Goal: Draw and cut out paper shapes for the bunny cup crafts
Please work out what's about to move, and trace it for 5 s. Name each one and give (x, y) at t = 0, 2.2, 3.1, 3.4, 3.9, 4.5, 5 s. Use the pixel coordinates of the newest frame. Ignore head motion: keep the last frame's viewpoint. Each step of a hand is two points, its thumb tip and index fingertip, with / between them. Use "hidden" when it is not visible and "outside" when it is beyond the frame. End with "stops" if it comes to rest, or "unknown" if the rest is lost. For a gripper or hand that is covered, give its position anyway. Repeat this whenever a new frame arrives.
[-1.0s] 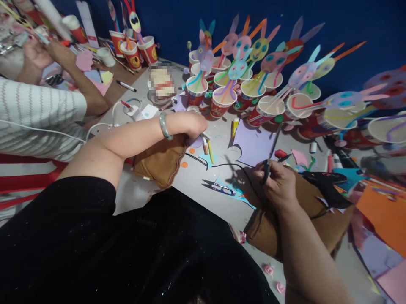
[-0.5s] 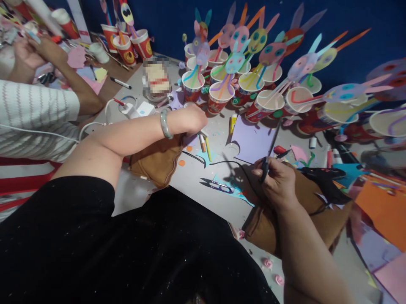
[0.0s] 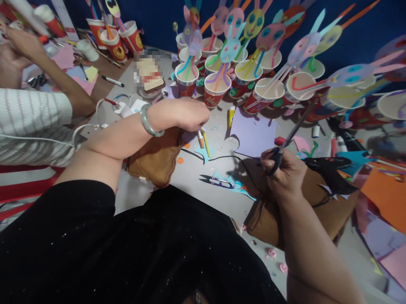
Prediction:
black-handled scissors: (283, 148) (341, 147) (321, 147) (325, 148) (332, 145) (292, 142) (323, 140)
lavender paper sheet: (254, 135) (254, 135) (258, 136) (264, 132) (244, 135) (237, 151) (234, 157)
left hand: (197, 126)/(194, 129) (228, 114)/(241, 112) (233, 129)/(231, 135) (242, 128)/(242, 129) (244, 112)/(247, 111) (240, 137)/(239, 139) (258, 133)/(251, 131)
right hand: (260, 157)/(265, 163) (321, 149)/(294, 161) (294, 148)/(285, 163) (290, 148)/(289, 155) (291, 146)/(291, 136) (274, 155)/(270, 154) (284, 150)/(286, 157)

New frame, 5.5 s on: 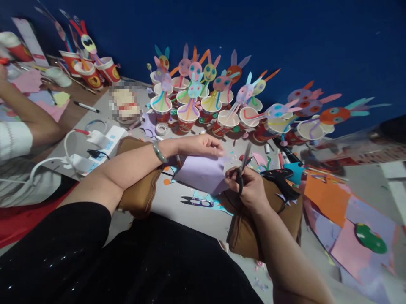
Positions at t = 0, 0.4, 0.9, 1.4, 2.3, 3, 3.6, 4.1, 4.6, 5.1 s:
black-handled scissors: (242, 170) (286, 165) (264, 169) (241, 163) (240, 164) (240, 163) (241, 163) (240, 162) (238, 162) (237, 161)
lavender paper sheet: (204, 173) (249, 146) (238, 140) (236, 111) (241, 129) (242, 130) (242, 130) (242, 129) stops
left hand: (226, 153)/(223, 156) (224, 189)/(228, 178) (231, 156)/(230, 147) (224, 134)/(221, 125) (226, 151)/(222, 142) (225, 152)/(222, 143) (224, 151)/(222, 144) (224, 150)/(221, 145) (223, 145)/(220, 139) (224, 140)/(220, 134)
right hand: (223, 179)/(235, 180) (252, 163)/(262, 173) (237, 170)/(245, 173) (230, 178)/(229, 177) (231, 179)/(230, 181) (231, 179)/(230, 181) (231, 178)/(230, 181) stops

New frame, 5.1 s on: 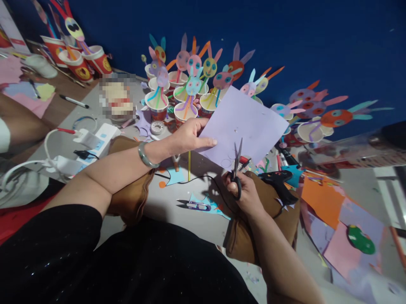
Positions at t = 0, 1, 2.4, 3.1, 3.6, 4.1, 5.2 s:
lavender paper sheet: (242, 130) (240, 129) (242, 133) (247, 137) (248, 137) (253, 144) (256, 152)
left hand: (224, 144)/(219, 136) (237, 158)/(236, 144) (227, 158)/(223, 151) (227, 156)/(223, 146) (224, 154)/(223, 144) (224, 152)/(222, 144) (221, 147)/(224, 133)
right hand: (227, 182)/(230, 186) (229, 180)/(229, 184) (218, 182)/(226, 186) (218, 182)/(226, 187) (221, 182)/(225, 186) (221, 180)/(224, 185) unknown

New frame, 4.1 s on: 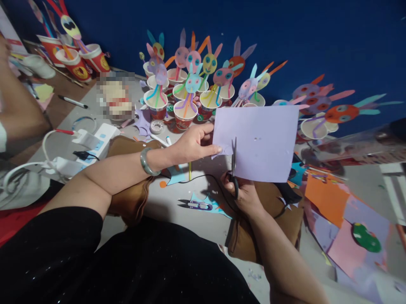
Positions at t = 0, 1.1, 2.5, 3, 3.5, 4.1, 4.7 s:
black-handled scissors: (233, 165) hidden (232, 167) (232, 167) (233, 167) (231, 167) (234, 190)
lavender paper sheet: (255, 142) (259, 151) (248, 154) (245, 156) (245, 159) (239, 156) (219, 137)
left hand: (225, 151)/(223, 143) (222, 145)/(225, 132) (221, 150)/(231, 135) (220, 148)/(230, 131) (230, 154)/(225, 135) (227, 151)/(221, 152) (217, 134)/(215, 134)

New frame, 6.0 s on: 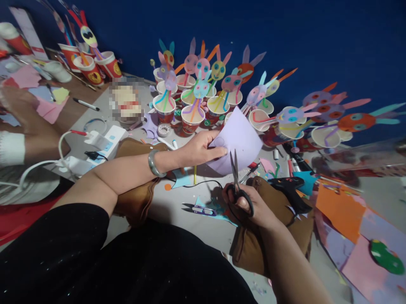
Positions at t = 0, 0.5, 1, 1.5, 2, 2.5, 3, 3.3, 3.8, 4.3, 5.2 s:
lavender paper sheet: (236, 143) (234, 148) (245, 148) (248, 146) (249, 147) (250, 149) (247, 148) (245, 148) (250, 148) (250, 151) (247, 153)
left hand: (229, 151)/(223, 150) (229, 155)/(222, 153) (229, 161)/(221, 158) (226, 160)/(221, 158) (226, 160)/(219, 157) (225, 161)/(220, 158) (224, 162)/(218, 159) (224, 162)/(217, 159) (224, 162)/(219, 160) (223, 161)/(220, 159) (221, 163)/(221, 162)
right hand: (240, 200)/(236, 204) (241, 201)/(235, 204) (243, 202)/(235, 205) (243, 203)/(235, 205) (242, 204)/(235, 206) (241, 203)/(235, 206) (239, 205)/(235, 206) (239, 205)/(235, 207) (238, 204)/(235, 206) (236, 203)/(235, 205) (232, 203)/(234, 202)

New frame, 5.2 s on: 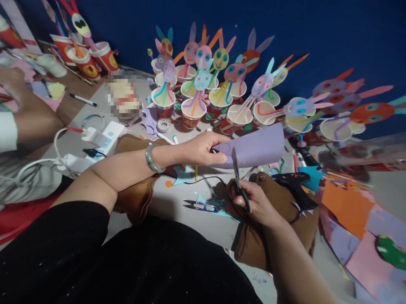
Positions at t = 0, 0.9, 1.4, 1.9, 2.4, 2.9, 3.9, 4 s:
lavender paper sheet: (251, 148) (259, 155) (255, 150) (255, 155) (257, 160) (255, 161) (256, 167) (256, 167)
left hand: (223, 159)/(223, 158) (231, 159)/(227, 156) (233, 163)/(224, 160) (231, 165)/(224, 162) (232, 166)/(227, 162) (230, 166)/(228, 163) (231, 169)/(227, 166) (231, 168)/(226, 165)

